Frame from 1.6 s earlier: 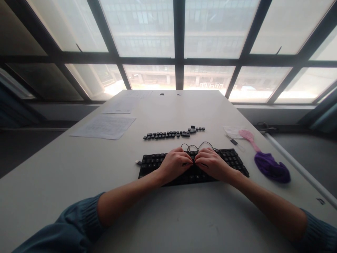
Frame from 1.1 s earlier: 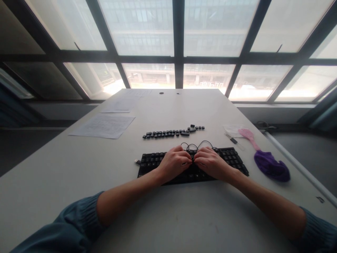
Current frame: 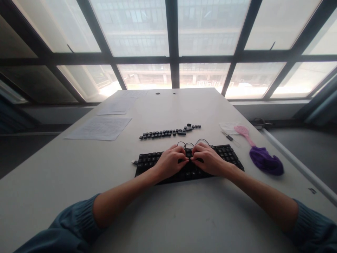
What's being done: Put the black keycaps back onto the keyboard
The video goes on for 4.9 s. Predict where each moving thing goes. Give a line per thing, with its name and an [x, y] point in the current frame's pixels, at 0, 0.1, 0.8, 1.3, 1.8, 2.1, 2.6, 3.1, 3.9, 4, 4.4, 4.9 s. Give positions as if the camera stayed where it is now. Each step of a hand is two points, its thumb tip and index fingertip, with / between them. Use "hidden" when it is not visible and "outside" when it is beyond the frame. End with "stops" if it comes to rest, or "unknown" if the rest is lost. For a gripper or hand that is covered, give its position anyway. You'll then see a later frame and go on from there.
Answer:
wide black keycap: [189, 125] [189, 125] [189, 125] [189, 125] [189, 125] [188, 123] [188, 120] [199, 148] [199, 156] stops
black keycap: [185, 127] [185, 127] [185, 127] [185, 127] [185, 127] [185, 125] [185, 124] [196, 157] stops
left hand: [188, 161]/[186, 164] [188, 161]/[186, 164] [188, 162]/[186, 163] [175, 137]/[176, 136] [184, 126]/[186, 126] [184, 127]/[186, 127] [185, 126]/[186, 126] [197, 160]/[197, 160] stops
right hand: [192, 160]/[195, 164] [192, 160]/[195, 163] [192, 161]/[194, 163] [205, 134]/[203, 134] [190, 122]/[190, 124] [189, 124]/[188, 124] [188, 120]/[186, 121] [200, 148]/[200, 146] [203, 158]/[200, 159] [202, 158]/[199, 160] [202, 158]/[201, 163] [203, 157]/[202, 163]

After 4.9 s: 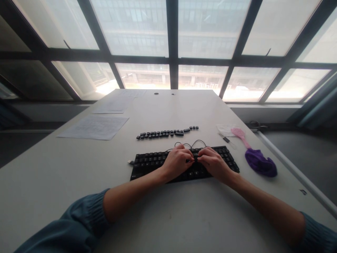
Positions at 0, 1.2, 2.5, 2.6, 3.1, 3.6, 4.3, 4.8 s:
right hand: [200, 158]/[199, 164] [201, 155]/[200, 156] [201, 157]/[199, 159] [201, 157]/[200, 158] [200, 158]/[199, 162] [201, 159]/[196, 161] [201, 159]/[198, 164] [199, 157]/[199, 163]

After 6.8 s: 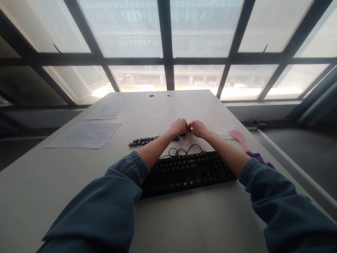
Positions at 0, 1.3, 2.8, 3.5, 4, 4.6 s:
black keycap: [186, 130] [202, 162] [202, 163] [203, 164] [202, 163] hidden
black keycap: [190, 129] [205, 161] [205, 162] [205, 163] [205, 162] hidden
left hand: [188, 132]/[187, 131] [203, 166]/[203, 167] [204, 165]/[203, 169] [202, 165]/[201, 168] [203, 165]/[203, 168] [194, 160]/[194, 162]
right hand: [191, 131]/[189, 131] [207, 164]/[205, 169] [207, 164]/[206, 168] [206, 164]/[207, 168] [208, 163]/[207, 166] [193, 132]/[192, 134]

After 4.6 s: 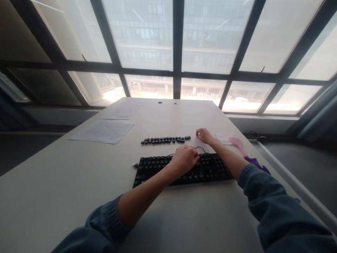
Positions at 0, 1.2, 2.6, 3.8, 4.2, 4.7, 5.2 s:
black keycap: [197, 136] [210, 161] [210, 156] hidden hidden hidden hidden
black keycap: hidden hidden [144, 141] [143, 136] [139, 166] [139, 175] [141, 175]
black keycap: hidden hidden [148, 140] [151, 140] [142, 160] [144, 175] [144, 175]
left hand: [198, 157]/[198, 159] [142, 157]/[144, 159] [139, 144]/[140, 143] [143, 136]/[144, 135] [138, 170]/[141, 168] [138, 179]/[142, 179] [138, 178]/[143, 180]
right hand: [197, 136]/[196, 137] [212, 163]/[211, 165] [213, 156]/[211, 156] [153, 139]/[151, 140] [147, 159]/[145, 161] [146, 176]/[145, 179] [146, 176]/[145, 180]

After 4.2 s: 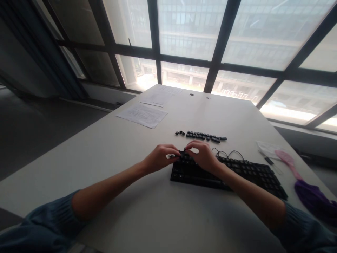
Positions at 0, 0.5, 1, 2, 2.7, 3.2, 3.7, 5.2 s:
black keycap: [180, 155] [179, 164] [180, 165] [180, 168] [180, 166] hidden hidden hidden
black keycap: [185, 150] [185, 165] [184, 165] [183, 167] [185, 166] hidden hidden hidden
black keycap: [189, 132] [189, 132] [189, 132] [189, 132] [189, 132] [189, 132] [188, 130] [190, 166]
black keycap: [192, 133] [192, 133] [192, 133] [192, 133] [192, 133] [192, 133] [192, 131] [193, 166]
left hand: [179, 159]/[181, 158] [178, 168]/[181, 169] [178, 167]/[181, 170] [179, 170]/[176, 174] [179, 167]/[178, 170] [178, 143]/[178, 141] [189, 131]/[190, 131] [189, 167]/[190, 169]
right hand: [187, 150]/[185, 152] [185, 167]/[183, 170] [185, 167]/[183, 170] [184, 167]/[185, 172] [186, 166]/[185, 169] [197, 149]/[194, 150] [194, 130]/[191, 131] [194, 168]/[192, 172]

